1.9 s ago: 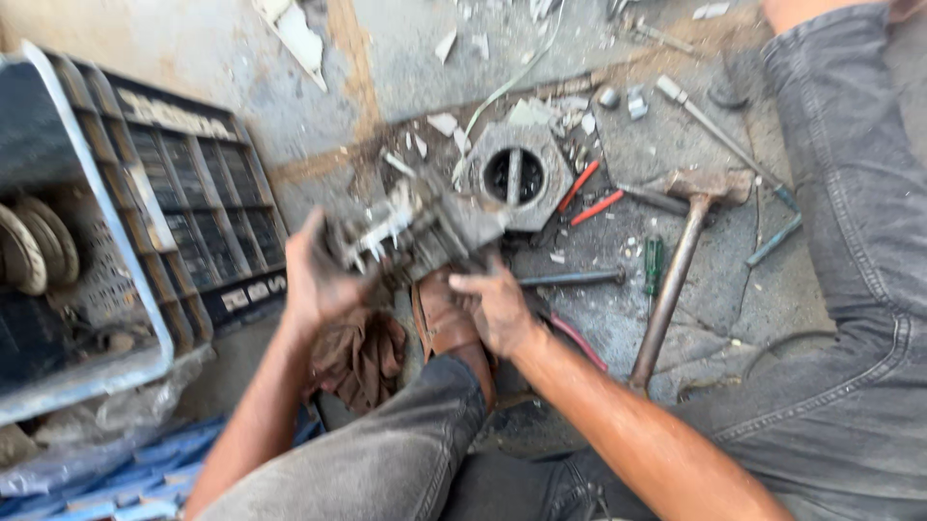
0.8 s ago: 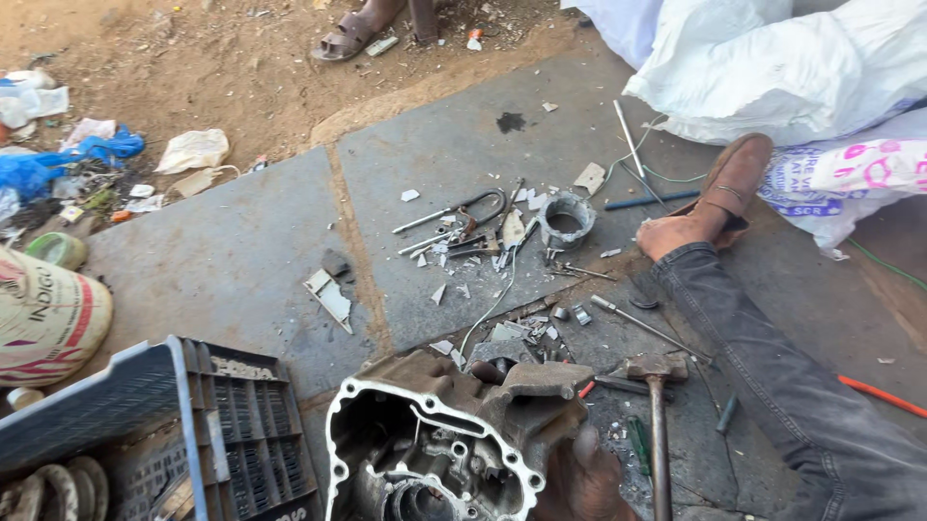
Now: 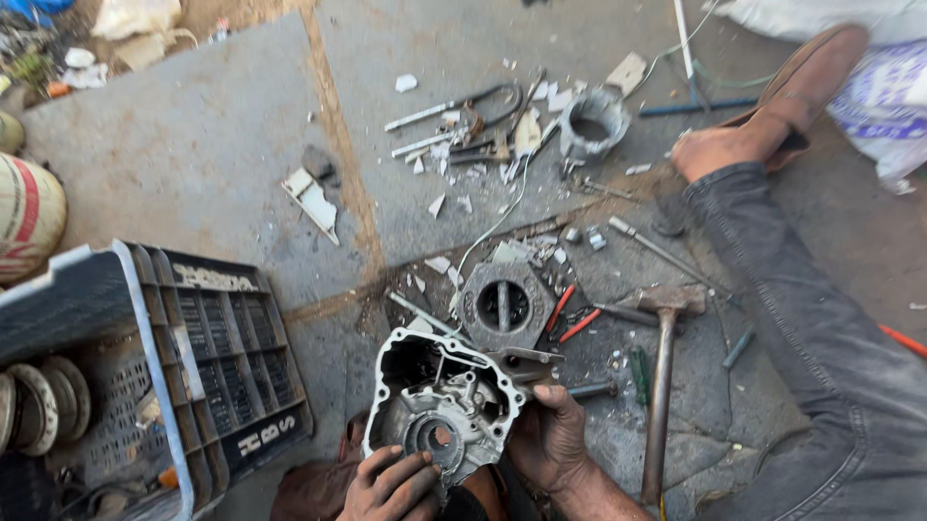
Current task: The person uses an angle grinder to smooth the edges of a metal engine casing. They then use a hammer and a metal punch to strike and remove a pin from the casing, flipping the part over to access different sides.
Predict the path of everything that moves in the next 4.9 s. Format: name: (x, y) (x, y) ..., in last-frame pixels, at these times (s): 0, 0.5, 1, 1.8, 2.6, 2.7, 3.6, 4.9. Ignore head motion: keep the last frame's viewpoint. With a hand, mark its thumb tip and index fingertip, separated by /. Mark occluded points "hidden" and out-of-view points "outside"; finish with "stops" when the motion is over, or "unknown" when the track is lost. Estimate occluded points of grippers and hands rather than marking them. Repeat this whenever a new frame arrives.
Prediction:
grey metal engine casing: (446, 402) (440, 457) (425, 466) (422, 457) (440, 397) (436, 393) (468, 370) (469, 371)
left hand: (433, 483)/(434, 491) (413, 518)/(398, 486) outside/(372, 520) outside/(370, 509) (430, 452)/(408, 427) (426, 451)/(405, 422) (461, 442)/(449, 421) (480, 439)/(414, 378)
right hand: (538, 386)/(497, 359) (524, 417)/(471, 388) (508, 427)/(472, 411) (506, 417)/(471, 397) (593, 360)/(596, 348) (586, 364)/(590, 352) (572, 378)/(579, 360) (568, 379)/(577, 357)

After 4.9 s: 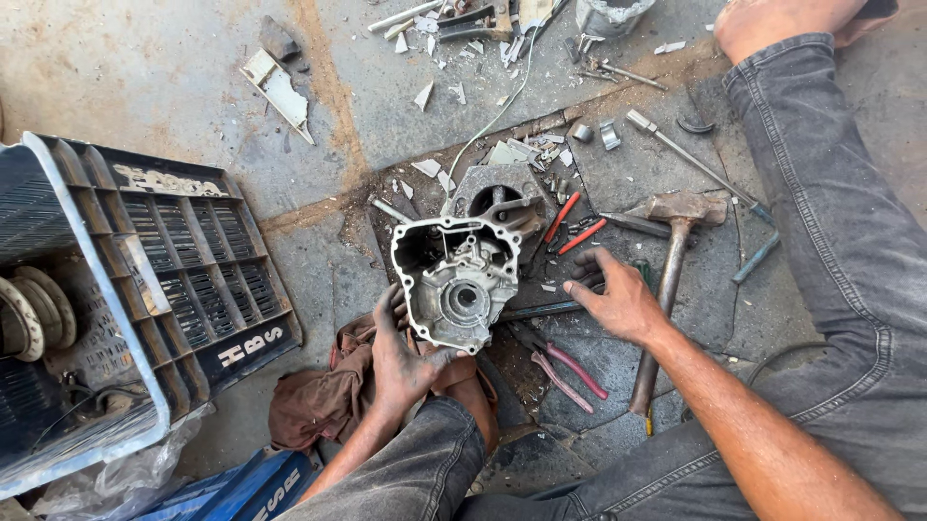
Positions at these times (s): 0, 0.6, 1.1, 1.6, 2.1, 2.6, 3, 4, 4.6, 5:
long steel hex-head bolt (punch): (391, 211) (391, 211) (391, 211) (391, 211) (391, 211) (391, 211) (391, 211) (391, 211) (386, 211) (370, 202)
left hand: (469, 348)/(399, 286) (469, 344)/(427, 296) (477, 351)/(437, 298) (477, 356)/(438, 300) (465, 370)/(419, 303) (432, 383)/(396, 318) (381, 377)/(351, 341) (368, 313)/(356, 295) (385, 195)/(367, 205) (369, 191)/(367, 195)
right hand: (568, 288)/(581, 264) (568, 288)/(582, 263) (570, 285)/(582, 256) (585, 280)/(601, 254) (612, 274)/(625, 254) (588, 330)/(599, 314) (583, 321)/(598, 294) (597, 309)/(610, 284) (582, 313)/(595, 298) (570, 306)/(584, 285)

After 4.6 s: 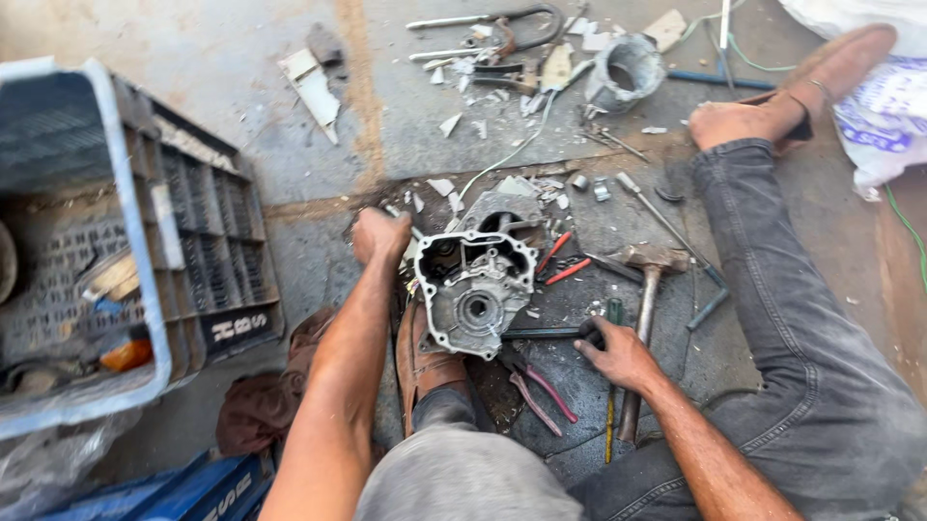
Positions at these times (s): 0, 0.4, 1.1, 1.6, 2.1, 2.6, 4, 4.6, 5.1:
long steel hex-head bolt (punch): (410, 229) (399, 217) (518, 204) (521, 220) (524, 234) (531, 227) (549, 232) (529, 195) (540, 228)
metal-handled hammer: (645, 316) (645, 316) (645, 316) (645, 316) (645, 316) (645, 316) (656, 328) (649, 311) (655, 275)
left hand: (408, 216)/(385, 224) (398, 208)/(393, 212) (481, 195)/(473, 182) (497, 223)/(492, 213) (510, 250)/(520, 231) (526, 238)/(539, 220) (542, 244)/(551, 237) (554, 193)/(551, 202) (567, 208)/(560, 225)
right hand: (578, 346)/(587, 335) (569, 337)/(580, 320) (560, 338)/(564, 316) (564, 334)/(570, 313) (564, 333)/(568, 315) (562, 338)/(569, 316) (650, 289)/(667, 298) (632, 281)/(632, 293) (674, 336)/(691, 274)

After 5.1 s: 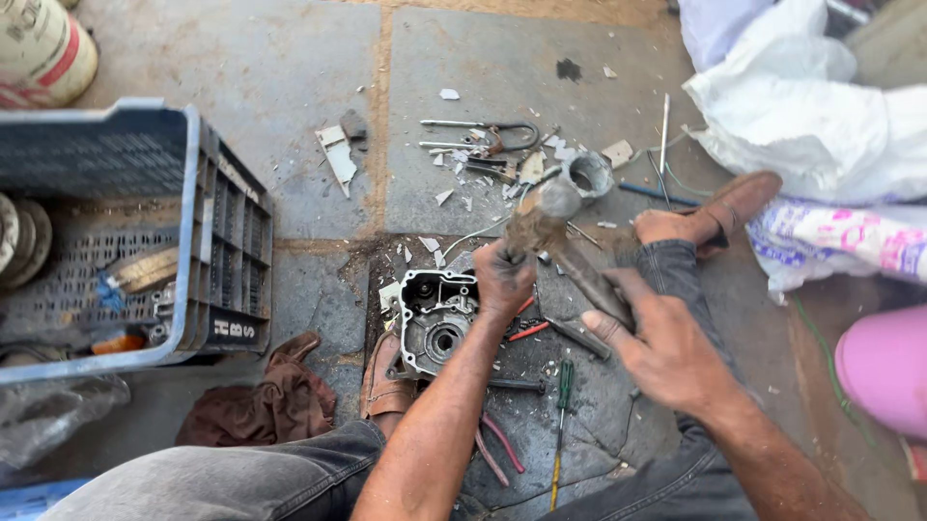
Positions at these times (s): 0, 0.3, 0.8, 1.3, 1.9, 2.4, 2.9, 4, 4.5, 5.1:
grey metal engine casing: (440, 318) (440, 318) (440, 318) (440, 318) (440, 318) (422, 290) (362, 286) (468, 297) (529, 321) (472, 332)
long steel hex-head bolt (punch): (507, 260) (510, 256) (504, 250) (493, 262) (461, 233) (400, 241) (339, 234) (467, 262) (497, 276) (417, 310)
metal-handled hammer: (577, 263) (610, 253) (595, 250) (575, 274) (578, 253) (574, 385) (566, 395) (555, 423) stops
left hand: (529, 248)/(522, 260) (523, 252)/(517, 252) (516, 243)/(510, 249) (507, 248)/(504, 250) (482, 230)/(478, 236) (373, 197)/(357, 216) (257, 197)/(289, 215) (408, 168)/(421, 225) (450, 186)/(464, 232) (408, 265)/(410, 274)
right hand: (591, 315)/(607, 279) (629, 291)/(621, 255) (626, 274)/(624, 229) (596, 297)/(592, 252) (587, 283)/(590, 245) (568, 364)/(558, 374) (542, 383)/(540, 385) (515, 373)/(528, 348) (624, 330)/(571, 315) (580, 325)/(576, 318)

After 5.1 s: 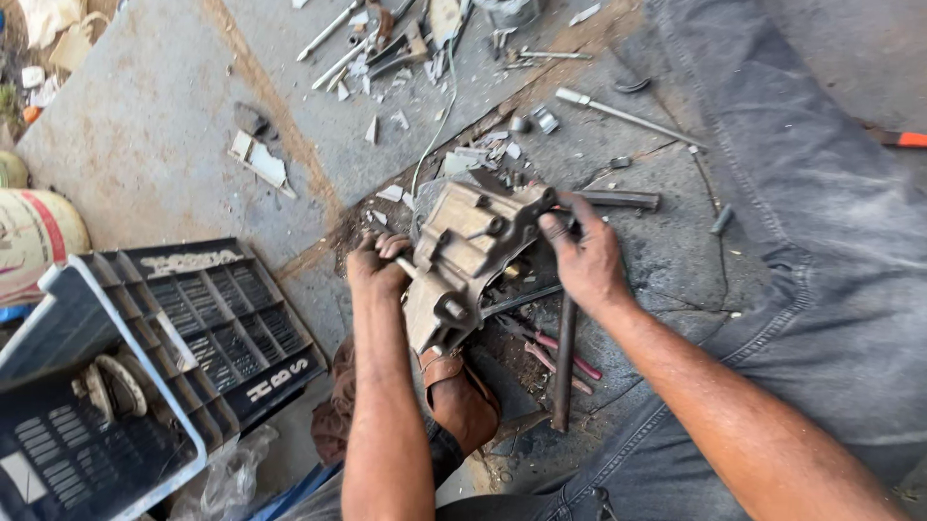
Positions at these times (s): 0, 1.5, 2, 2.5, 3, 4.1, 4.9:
grey metal engine casing: (466, 258) (395, 231) (410, 213) (412, 203) (416, 211) (424, 213) (415, 213)
long steel hex-head bolt (punch): (404, 265) (446, 237) (456, 255) (443, 285) (455, 289) (473, 270) (472, 247)
left hand: (368, 228)/(371, 239) (491, 276)/(460, 188) (488, 271)/(482, 203) (482, 275)/(490, 206) (490, 273)/(484, 208) (485, 281)/(490, 213) (460, 255)/(457, 184)
right hand: (542, 219)/(545, 202) (457, 249)/(464, 218) (447, 261)/(456, 236) (433, 269)/(437, 261) (440, 284)/(435, 257) (468, 267)/(469, 247) (454, 259)/(463, 237)

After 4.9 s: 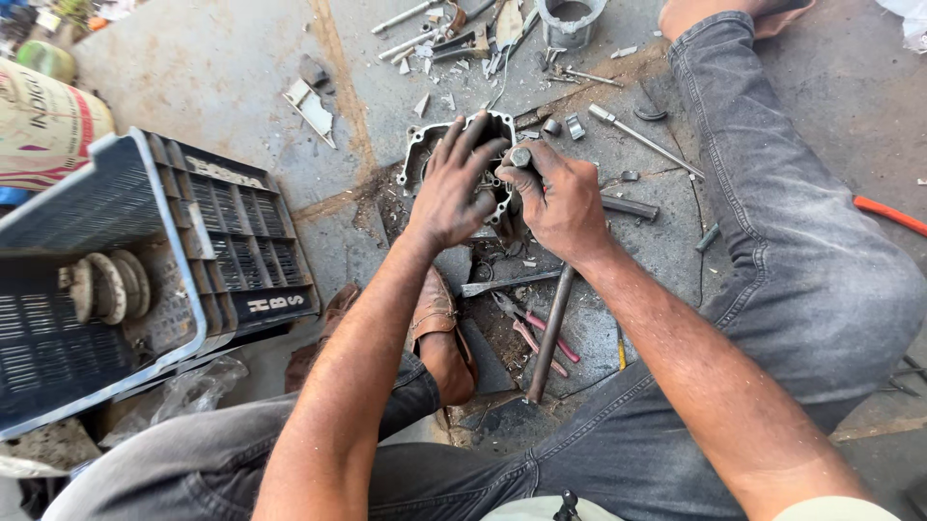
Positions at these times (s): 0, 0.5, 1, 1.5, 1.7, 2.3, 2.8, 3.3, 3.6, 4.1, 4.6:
grey metal engine casing: (455, 171) (441, 156) stops
long steel hex-head bolt (punch): (516, 164) (529, 156) (533, 158) (521, 188) (518, 177) (527, 147) (531, 148) (530, 150) (550, 151) (523, 146) (537, 138)
metal-handled hammer: (556, 307) (556, 307) (556, 307) (556, 307) (556, 293) (583, 309) (587, 514) (637, 419) (657, 383) (672, 420) (669, 400)
left hand: (491, 200)/(505, 137) (546, 151)/(545, 128) (555, 152)/(546, 139) (546, 164)/(528, 156) (546, 169)/(523, 159) (545, 145)/(529, 126) (546, 150)/(533, 129) (544, 151)/(532, 136) (562, 150)/(551, 134) (537, 144)/(523, 139) (549, 134)/(533, 134)
right hand: (500, 168)/(509, 157) (522, 155)/(525, 163) (524, 154)/(527, 167) (561, 245)/(591, 245) (544, 286)/(562, 278) (587, 263)/(598, 267) (600, 366)/(609, 349) (619, 356)/(643, 351) (633, 350)/(659, 349) (634, 362)/(668, 379) (628, 358)/(667, 381)

